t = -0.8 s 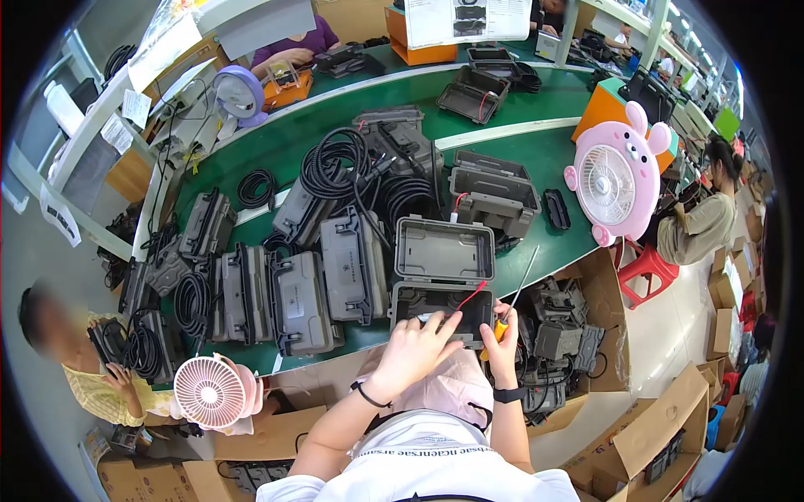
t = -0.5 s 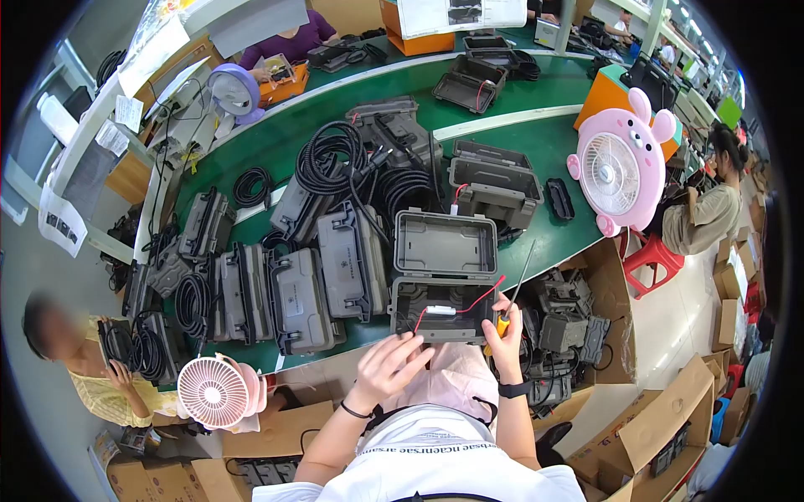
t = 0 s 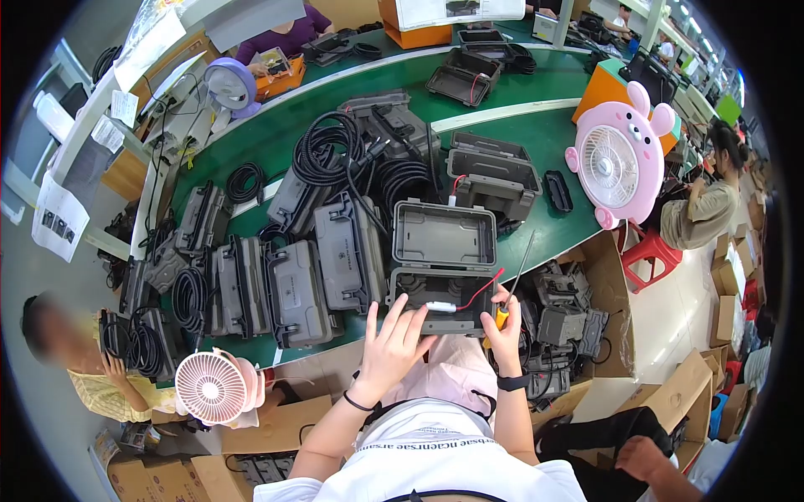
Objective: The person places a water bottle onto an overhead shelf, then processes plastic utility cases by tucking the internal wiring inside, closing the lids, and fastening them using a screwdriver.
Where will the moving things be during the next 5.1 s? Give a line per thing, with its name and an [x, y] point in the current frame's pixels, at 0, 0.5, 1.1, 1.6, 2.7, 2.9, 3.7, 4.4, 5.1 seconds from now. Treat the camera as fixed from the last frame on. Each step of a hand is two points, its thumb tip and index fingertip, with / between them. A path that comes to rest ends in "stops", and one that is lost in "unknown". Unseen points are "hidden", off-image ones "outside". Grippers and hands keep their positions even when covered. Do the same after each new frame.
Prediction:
gray plastic utility case: [443, 267] [448, 276] [446, 274] [449, 280] [456, 259] [456, 259] [457, 256] [452, 262] [456, 265]
yellow-handled screwdriver: [505, 307] [521, 293] [499, 313] [527, 267] [522, 280] [517, 281] [511, 288] [503, 294] [523, 302]
red wire with white connector: [452, 307] [446, 310] [433, 310] [436, 314] hidden hidden hidden hidden hidden
left hand: [427, 338]/[421, 311] [411, 344]/[407, 324] [417, 339]/[402, 332] [413, 342]/[401, 337] [442, 286]/[402, 253] [437, 280]/[396, 254] [438, 287]/[408, 281] [432, 298]/[421, 288] [428, 307]/[406, 288]
right hand: [482, 317]/[492, 301] [497, 296]/[506, 288] [476, 306]/[486, 296] [499, 263]/[520, 235] [501, 275]/[516, 248] [491, 285]/[509, 254] [488, 290]/[501, 271] [478, 296]/[495, 276] [492, 300]/[504, 284]

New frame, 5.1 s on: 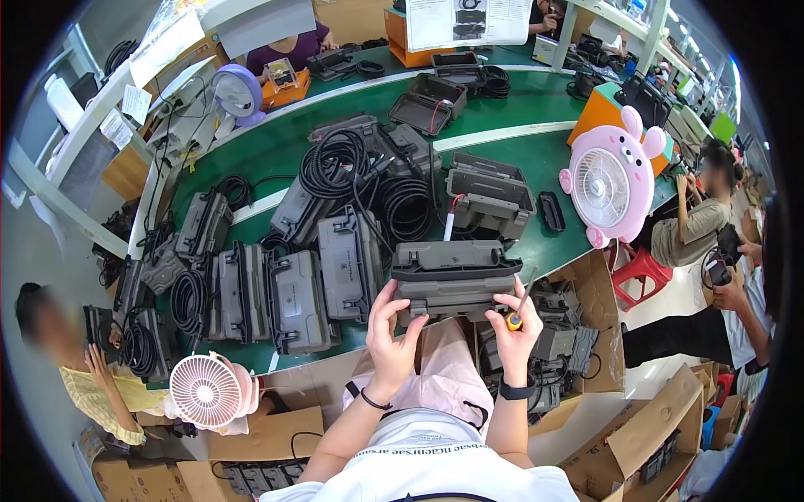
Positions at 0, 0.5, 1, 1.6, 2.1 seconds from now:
yellow-handled screwdriver: [516, 315] [531, 327] [531, 339] [523, 325] [532, 325]
left hand: [426, 318]/[406, 300] [416, 328]/[386, 294] [407, 359]/[377, 284] [413, 345]/[375, 289] [417, 352]/[378, 290]
right hand: [487, 313]/[498, 297] [485, 321]/[504, 307] [479, 332]/[506, 314] [481, 319]/[506, 309] [489, 330]/[504, 308]

